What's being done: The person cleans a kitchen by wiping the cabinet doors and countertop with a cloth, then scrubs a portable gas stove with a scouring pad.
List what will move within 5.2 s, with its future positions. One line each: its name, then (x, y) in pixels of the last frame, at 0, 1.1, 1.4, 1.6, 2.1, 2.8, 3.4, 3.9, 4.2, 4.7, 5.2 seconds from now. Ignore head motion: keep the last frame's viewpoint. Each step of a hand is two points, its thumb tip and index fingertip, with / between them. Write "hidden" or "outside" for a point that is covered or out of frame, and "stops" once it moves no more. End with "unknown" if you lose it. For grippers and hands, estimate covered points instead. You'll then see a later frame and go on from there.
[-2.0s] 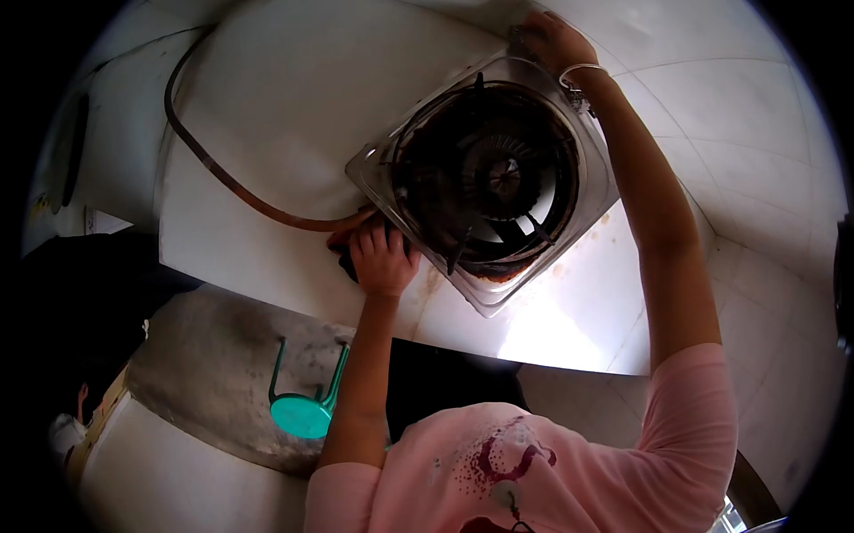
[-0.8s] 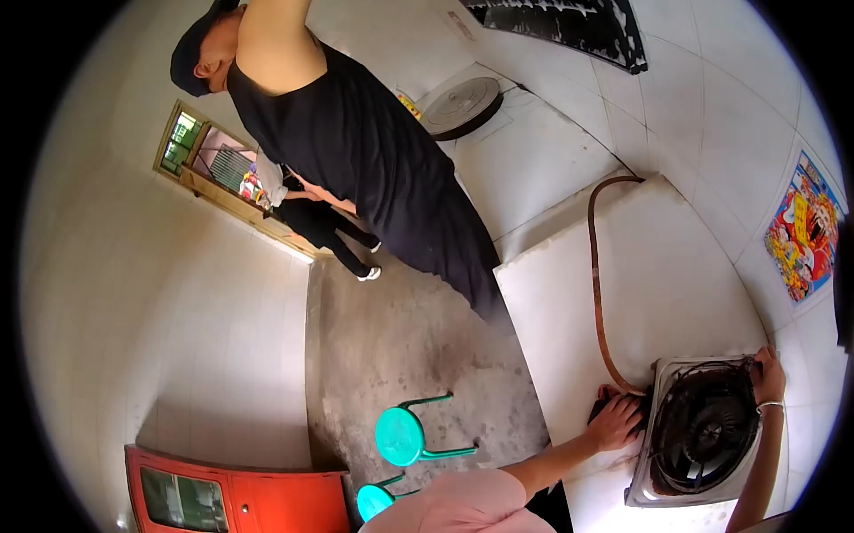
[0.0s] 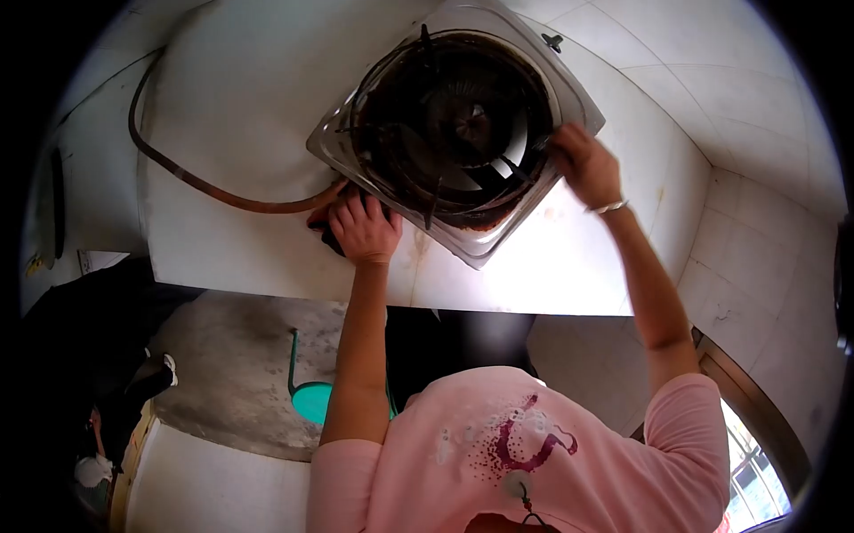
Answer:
steel wool scouring pad: (551, 147) (508, 226) (539, 199) (574, 148) (534, 207) (457, 243) (461, 243) (479, 256) (503, 249) (455, 283) (387, 224)
black wire burner grate: (442, 127) (442, 127) (442, 127) (442, 127) (442, 127) (442, 127) (463, 128) stops
left hand: (390, 203)/(369, 190) (392, 198)/(369, 188) (394, 197)/(369, 192) (396, 198)/(370, 194) (394, 199)/(371, 190) (344, 204)/(330, 188) (382, 134)/(365, 129) (338, 154)/(318, 151) (314, 199)/(303, 185) (443, 288)/(424, 249) (402, 218)/(400, 208)
right hand: (555, 146)/(556, 137) (513, 235)/(514, 232) (540, 204)/(542, 197) (576, 151)/(579, 148) (535, 213)/(537, 209) (464, 243)/(464, 232) (468, 245)/(472, 234) (487, 257)/(487, 250) (440, 236)/(434, 229) (465, 271)/(464, 249) (463, 199)/(468, 181)

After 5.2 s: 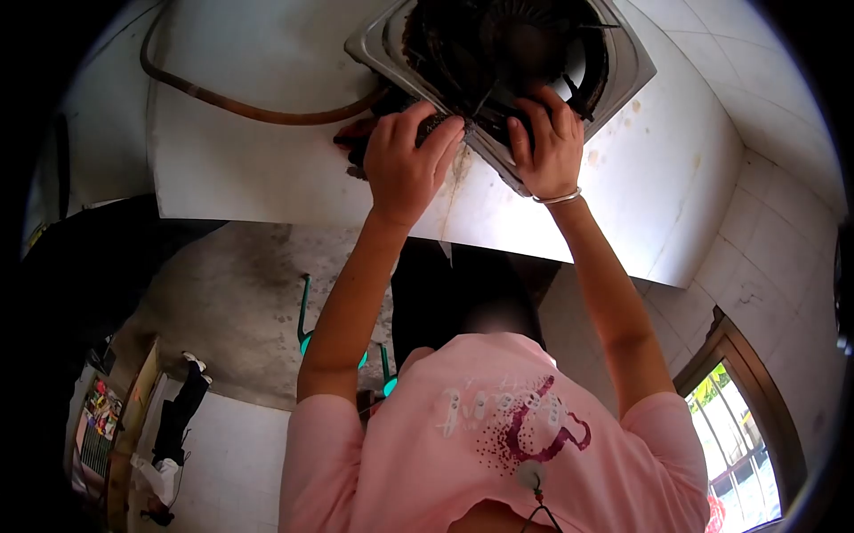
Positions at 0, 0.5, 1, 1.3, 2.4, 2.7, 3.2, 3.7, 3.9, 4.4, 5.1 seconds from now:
steel wool scouring pad: (432, 129) (444, 129) (433, 123) (465, 154) (378, 75) (456, 137) (441, 127) (402, 108) (381, 82) (363, 23) outside
left hand: (449, 125)/(449, 112) (461, 122)/(459, 118) (450, 108)/(438, 105) (473, 131)/(459, 128) (395, 62)/(379, 60) (462, 122)/(453, 117) (446, 105)/(432, 102) (413, 83)/(398, 82) (403, 66)/(384, 61) (386, 18)/(367, 9) outside

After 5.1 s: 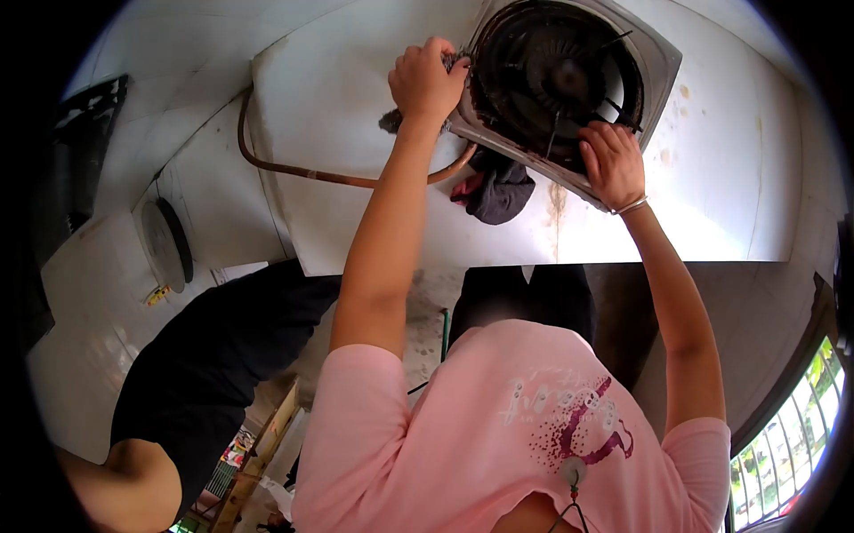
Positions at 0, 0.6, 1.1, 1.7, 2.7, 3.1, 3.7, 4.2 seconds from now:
steel wool scouring pad: (452, 63) (459, 41) (451, 51) (443, 65) outside outside (474, 12) outside
left hand: (463, 61)/(446, 51) (477, 40)/(461, 29) (471, 47)/(453, 38) (464, 58)/(447, 48) (502, 2)/outside outside (493, 11)/outside outside

